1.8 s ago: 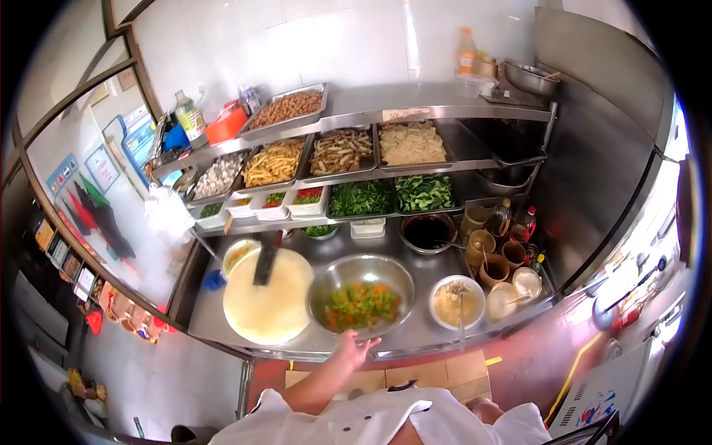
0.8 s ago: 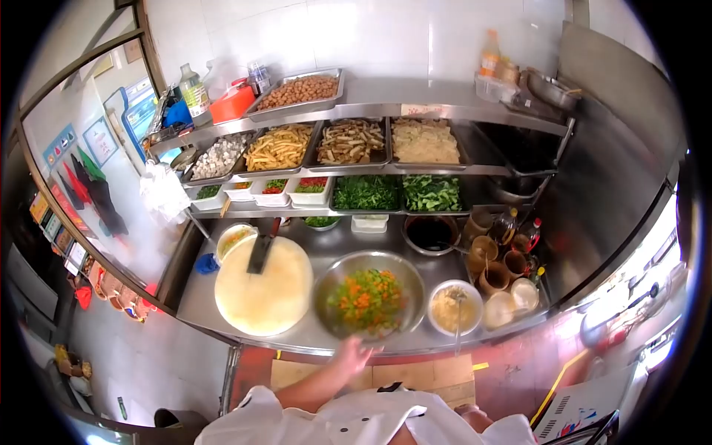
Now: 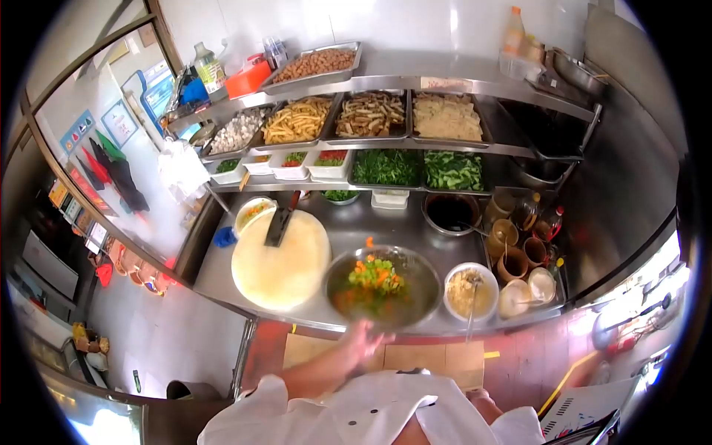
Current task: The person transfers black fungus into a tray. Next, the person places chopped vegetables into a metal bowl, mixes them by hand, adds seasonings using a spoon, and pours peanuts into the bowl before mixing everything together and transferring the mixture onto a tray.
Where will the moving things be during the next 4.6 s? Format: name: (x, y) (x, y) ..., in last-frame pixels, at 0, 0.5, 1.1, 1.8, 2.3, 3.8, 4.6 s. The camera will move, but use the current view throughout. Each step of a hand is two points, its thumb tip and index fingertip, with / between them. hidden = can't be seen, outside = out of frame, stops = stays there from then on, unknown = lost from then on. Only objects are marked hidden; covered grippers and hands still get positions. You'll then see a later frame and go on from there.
large steel mixing bowl: (382, 288) (384, 291) (395, 291) (396, 284) stops
left hand: (371, 320)/(377, 321) (382, 332)/(388, 326) (388, 330)/(394, 332) (274, 434)/(272, 433) (223, 414)/(226, 416) (210, 311)/(209, 310) (302, 68)/(309, 73)
right hand: (470, 412)/(468, 407) (476, 409)/(472, 405) (489, 414)/(485, 413) (435, 401)/(436, 397) (241, 336)/(250, 340) (297, 429)/(301, 431) outside

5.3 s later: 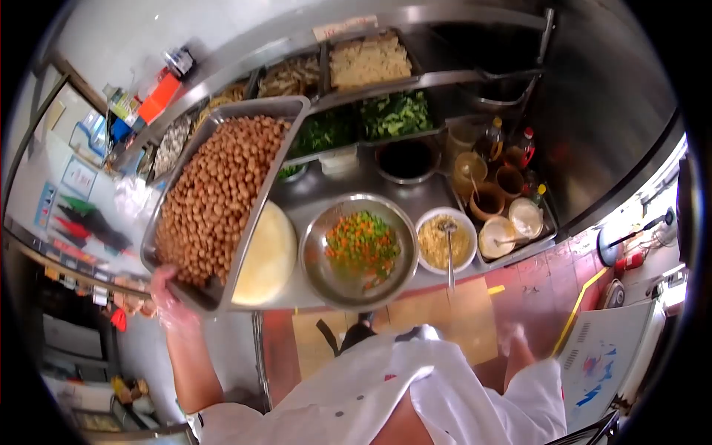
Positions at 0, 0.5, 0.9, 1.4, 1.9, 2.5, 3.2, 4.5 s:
large steel mixing bowl: (359, 253) (359, 253) (359, 253) (359, 253) (359, 253) (356, 251) (359, 273) (357, 256)
rectangular steel peanut tray: (222, 200) (317, 279) (301, 242) (299, 260) (250, 272) (251, 251) stops
left hand: (168, 268)/(181, 235) (273, 285)/(272, 286) (273, 236)/(260, 227) (252, 289)/(244, 274) (245, 308)/(250, 309) (298, 263)/(299, 265) (296, 251)/(303, 257) (296, 249)/(300, 252)
right hand: (498, 337)/(502, 334) (500, 366)/(496, 360) (498, 394)/(498, 391) (494, 348)/(492, 349) (453, 285)/(451, 288) (412, 231)/(420, 230) (409, 233)/(413, 231) (414, 229)/(417, 226)

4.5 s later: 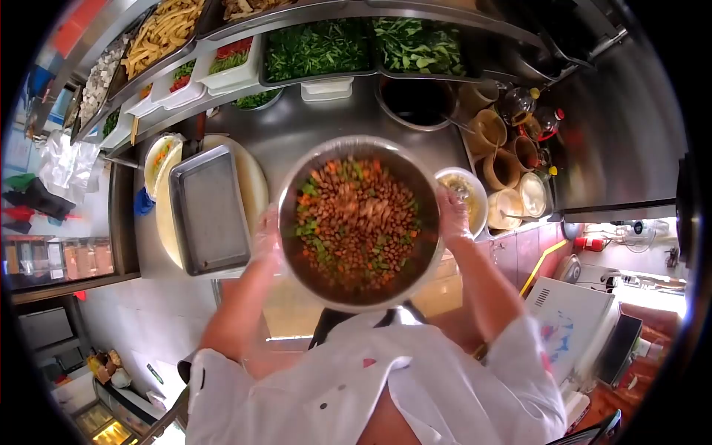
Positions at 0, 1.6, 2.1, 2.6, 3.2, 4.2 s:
large steel mixing bowl: (359, 222) (362, 220) (363, 251) (357, 225) (355, 212) (345, 222)
left hand: (281, 218)/(283, 217) (278, 227)/(284, 228) (287, 240)/(292, 238) (283, 207)/(275, 206) (262, 222)/(270, 222) (258, 232)/(263, 228)
right hand: (438, 198)/(437, 191) (447, 199)/(445, 184) (434, 220)/(437, 216) (424, 263)/(417, 260) (443, 183)/(439, 186) (416, 186)/(415, 183)

